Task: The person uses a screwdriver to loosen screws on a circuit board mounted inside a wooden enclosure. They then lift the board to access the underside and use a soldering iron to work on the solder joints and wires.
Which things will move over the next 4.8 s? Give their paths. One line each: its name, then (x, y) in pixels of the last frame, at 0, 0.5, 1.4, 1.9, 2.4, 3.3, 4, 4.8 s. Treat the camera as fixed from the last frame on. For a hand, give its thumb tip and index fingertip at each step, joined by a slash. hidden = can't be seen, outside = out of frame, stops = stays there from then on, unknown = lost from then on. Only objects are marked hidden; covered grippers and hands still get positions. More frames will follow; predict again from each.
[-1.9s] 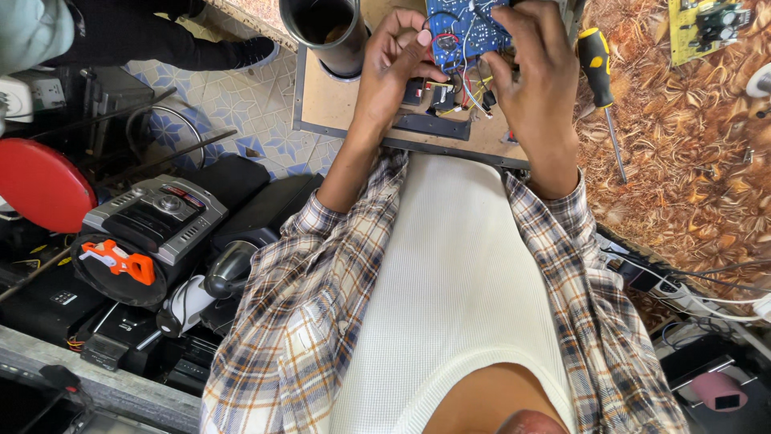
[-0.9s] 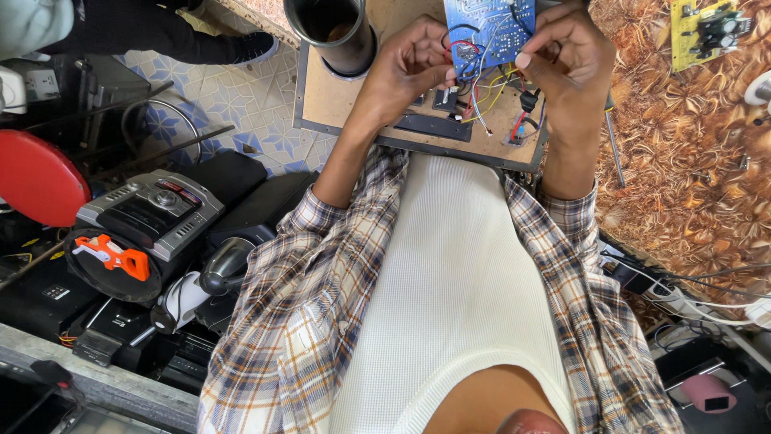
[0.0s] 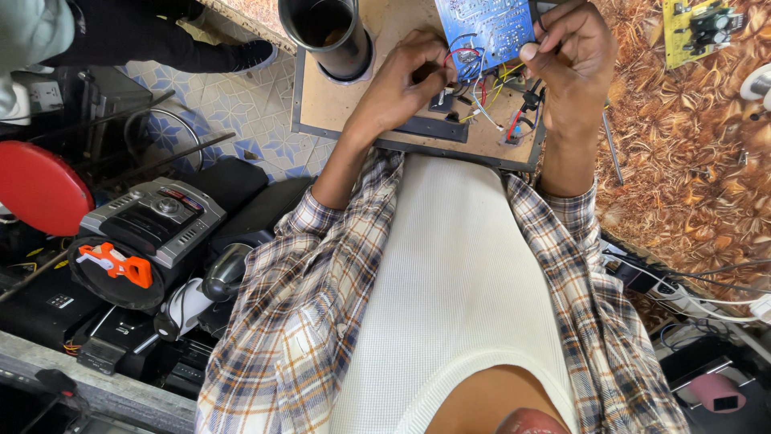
blue circuit board: (485, 31) (482, 28) (421, 22) (420, 24) (423, 23) (440, 23) (460, 15) (441, 3)
short red wire: (459, 51) (450, 62) (415, 46) (416, 46) (424, 48) (428, 43) (441, 31) (434, 39)
left hand: (447, 74)/(440, 83) (467, 90)/(452, 89) (427, 65)/(418, 76) (420, 68)/(414, 76) (431, 70)/(439, 81) (416, 42)/(420, 70) (428, 9)/(428, 13) outside
right hand: (520, 51)/(549, 49) (516, 46)/(542, 48) (482, 24)/(472, 28) (466, 16)/(457, 21) (468, 22)/(457, 25) (462, 59)/(470, 64) (462, 64)/(473, 62) (457, 68)/(463, 57)

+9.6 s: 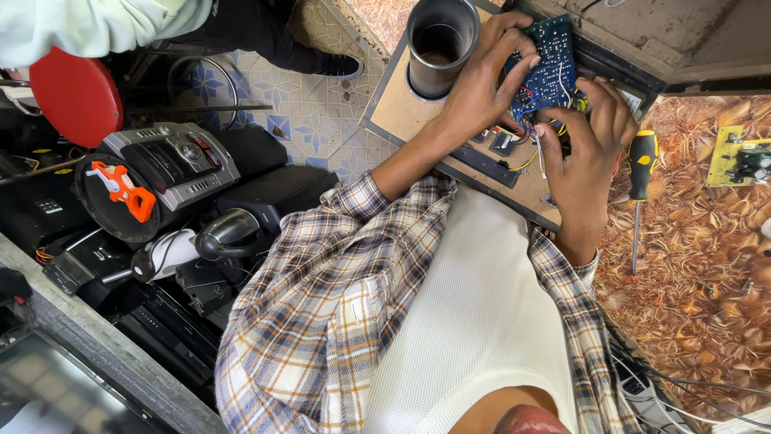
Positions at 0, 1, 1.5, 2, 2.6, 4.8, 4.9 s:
blue circuit board: (546, 66) (546, 67) (547, 66) (545, 66) (545, 67) (550, 88) (546, 90)

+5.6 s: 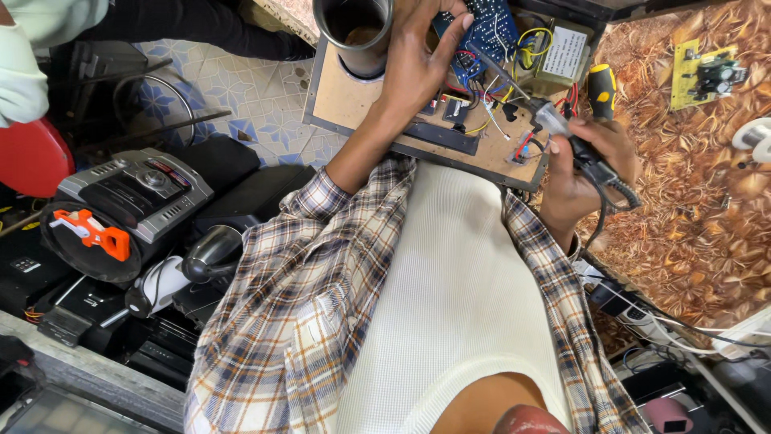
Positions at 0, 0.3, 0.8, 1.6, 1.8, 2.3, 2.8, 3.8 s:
soldering iron with black handle: (557, 124) (553, 120) (552, 116) (551, 118) (550, 118) (547, 119) (616, 130) (622, 130)
left hand: (466, 17)/(460, 21) (465, 16)/(460, 22) (465, 17)/(461, 23) (465, 18)/(461, 22) (463, 17)/(459, 22) (457, 15)/(454, 19) (446, 34)/(444, 38) (457, 73)/(458, 75)
right hand: (558, 139)/(574, 128) (559, 126)/(570, 123) (555, 122)/(569, 116) (554, 120)/(568, 119) (552, 121)/(568, 120) (551, 126)/(565, 122) (638, 143)/(644, 144) (647, 142)/(648, 142)

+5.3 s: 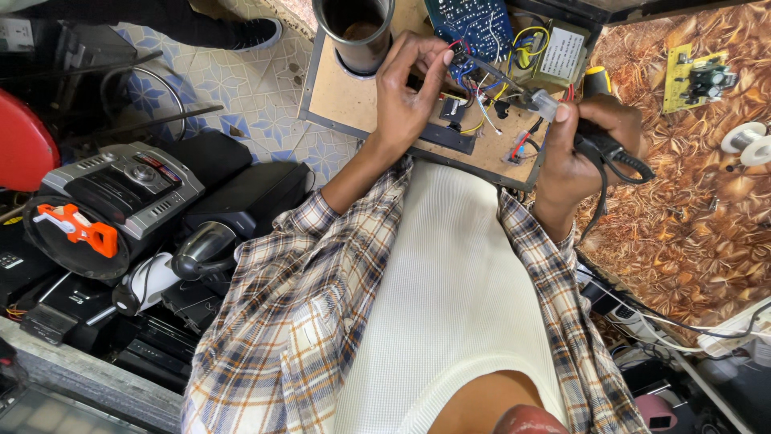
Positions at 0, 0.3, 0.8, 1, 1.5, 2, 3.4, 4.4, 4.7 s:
soldering iron with black handle: (552, 108) (551, 107) (540, 108) (540, 107) (570, 127) (585, 129) (532, 108) (567, 126) (559, 123)
short red wire: (455, 45) (456, 45) (458, 47) (459, 48) (447, 52) (444, 72) (444, 77) (456, 56) (450, 58)
left hand: (448, 55)/(450, 55) (449, 54)/(451, 54) (451, 57)/(453, 58) (451, 58)/(453, 60) (434, 64)/(438, 67) (453, 75)/(453, 70) (462, 82)/(459, 75) (464, 58)/(458, 57) (457, 61)/(453, 65)
right hand: (573, 104)/(580, 113) (570, 101)/(579, 110) (548, 101)/(562, 112) (547, 101)/(559, 111) (594, 127)/(604, 137) (620, 130)/(621, 140) (539, 108)/(551, 112) (587, 135)/(596, 140) (579, 128)/(588, 134)

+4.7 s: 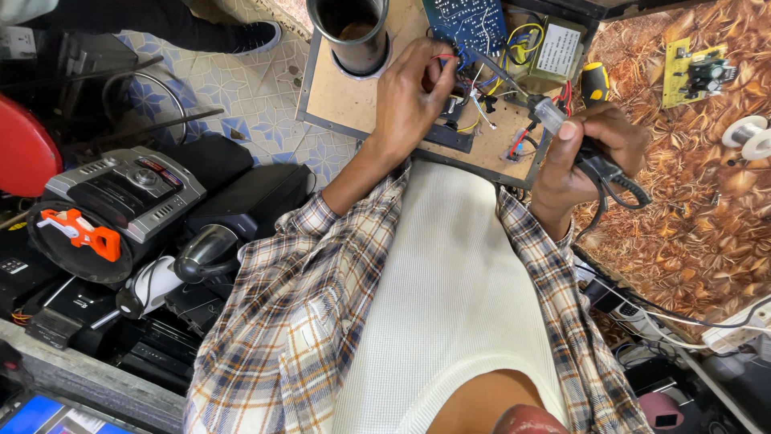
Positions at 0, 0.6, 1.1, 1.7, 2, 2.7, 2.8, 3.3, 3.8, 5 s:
soldering iron with black handle: (554, 119) (543, 115) (532, 104) (538, 108) (560, 115) (570, 120) (569, 121) (552, 119) (574, 58) (533, 67)
short red wire: (446, 57) (439, 55) (437, 54) (433, 56) (428, 67) hidden hidden hidden hidden hidden
left hand: (453, 59)/(448, 64) (449, 55)/(445, 68) (447, 54)/(444, 65) (445, 56)/(443, 64) (435, 69)/(435, 74) (465, 77)/(449, 70) (464, 76)/(449, 69) (451, 70)/(444, 72) (456, 74)/(447, 78) (456, 76)/(447, 79)
right hand: (574, 124)/(584, 131) (558, 117)/(573, 124) (546, 103)/(555, 110) (553, 112)/(565, 115) (579, 119)/(592, 128) (593, 129)/(600, 134) (592, 131)/(597, 136) (570, 121)/(583, 127) (574, 76)/(599, 58) (552, 31)/(563, 57)

